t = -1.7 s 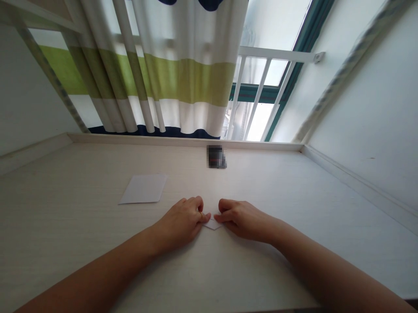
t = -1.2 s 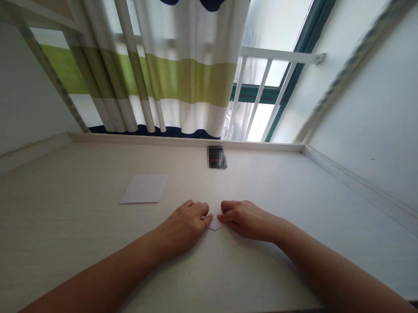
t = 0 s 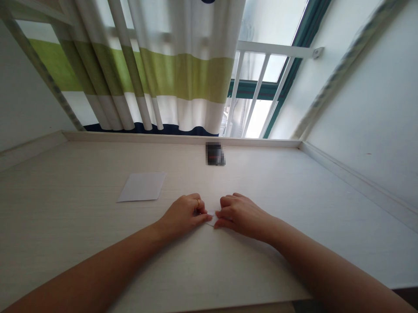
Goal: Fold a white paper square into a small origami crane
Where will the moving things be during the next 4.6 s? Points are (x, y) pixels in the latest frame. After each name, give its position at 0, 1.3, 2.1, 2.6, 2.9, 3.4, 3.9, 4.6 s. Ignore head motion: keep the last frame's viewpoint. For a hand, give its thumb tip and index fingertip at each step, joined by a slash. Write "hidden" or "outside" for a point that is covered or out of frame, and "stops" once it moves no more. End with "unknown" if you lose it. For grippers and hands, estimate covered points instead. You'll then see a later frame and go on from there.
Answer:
right hand: (215, 225)/(220, 221) (216, 218)/(214, 223) (221, 217)/(217, 221) stops

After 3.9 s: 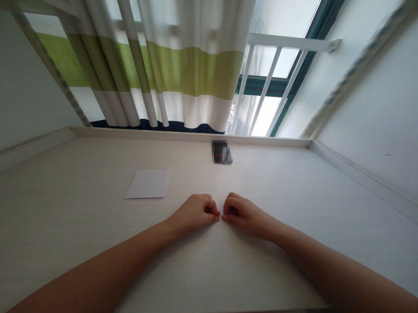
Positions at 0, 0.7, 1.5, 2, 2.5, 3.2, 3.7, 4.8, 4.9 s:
right hand: (226, 216)/(226, 217) (227, 217)/(226, 218) (228, 217)/(227, 219) (232, 217)/(232, 220) (235, 219)/(233, 220) (223, 220)/(227, 214) (234, 219)/(233, 215) (227, 209)/(228, 211) (227, 207)/(227, 210)

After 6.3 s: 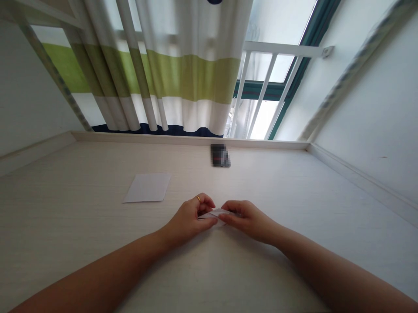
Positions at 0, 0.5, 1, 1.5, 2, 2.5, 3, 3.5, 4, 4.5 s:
small folded white paper: (217, 214) (218, 214) (215, 219) (213, 225) (213, 226) (214, 225) stops
left hand: (217, 220)/(214, 209) (215, 217)/(215, 209) (210, 221)/(217, 218) (211, 218)/(214, 221) (212, 220)/(217, 222) (212, 222)/(218, 222) (212, 222)/(218, 222) (211, 221)/(216, 225) (212, 221)/(213, 225) (212, 220)/(213, 222)
right hand: (221, 215)/(222, 221) (223, 216)/(222, 219) (219, 218)/(221, 222) (221, 227)/(219, 230) (221, 226)/(217, 230) (222, 221)/(219, 225) (220, 219)/(220, 223) stops

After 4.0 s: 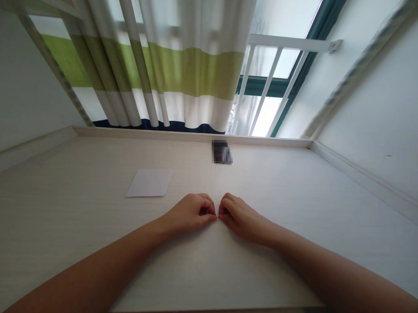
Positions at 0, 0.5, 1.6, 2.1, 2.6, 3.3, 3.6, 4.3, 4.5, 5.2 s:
right hand: (223, 215)/(222, 217) (222, 214)/(222, 217) (224, 215)/(223, 218) (224, 214)/(221, 214) (226, 215)/(222, 217) (222, 216)/(223, 214) (220, 221)/(222, 214) (229, 218)/(223, 213) stops

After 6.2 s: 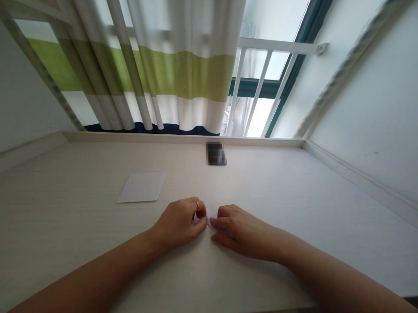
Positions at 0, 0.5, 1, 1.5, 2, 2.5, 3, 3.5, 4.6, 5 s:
left hand: (204, 217)/(204, 219) (206, 220)/(213, 224) (208, 217)/(210, 219) (207, 214)/(209, 217) (206, 218)/(212, 222) (206, 222)/(211, 228) (206, 222)/(213, 228) (205, 224)/(215, 228) (208, 222)/(210, 214) (208, 223)/(211, 215)
right hand: (216, 238)/(215, 234) (221, 223)/(209, 218) (217, 222)/(212, 220) (213, 226)/(212, 229) (215, 226)/(217, 229) (213, 226)/(216, 231) (215, 223)/(211, 227) (214, 222)/(216, 226) (215, 218)/(216, 222) (215, 219)/(217, 221)

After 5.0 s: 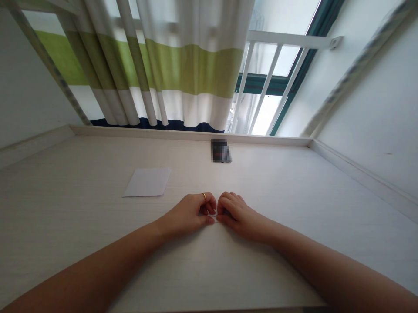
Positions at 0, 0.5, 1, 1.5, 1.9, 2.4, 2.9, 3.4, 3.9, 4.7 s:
left hand: (213, 220)/(216, 212) (213, 220)/(217, 213) (213, 219)/(216, 215) (213, 219)/(217, 216) (213, 220)/(217, 215) (220, 217)/(219, 216) (221, 219)/(220, 218) (220, 220)/(218, 220) (210, 224)/(217, 218) (213, 223)/(216, 209)
right hand: (221, 215)/(222, 218) (220, 216)/(222, 218) (223, 216)/(223, 217) (223, 216)/(224, 217) (224, 216)/(223, 218) (225, 215)/(224, 218) (224, 215)/(224, 218) (229, 216)/(224, 219) (229, 216)/(224, 219) (224, 217)/(222, 217)

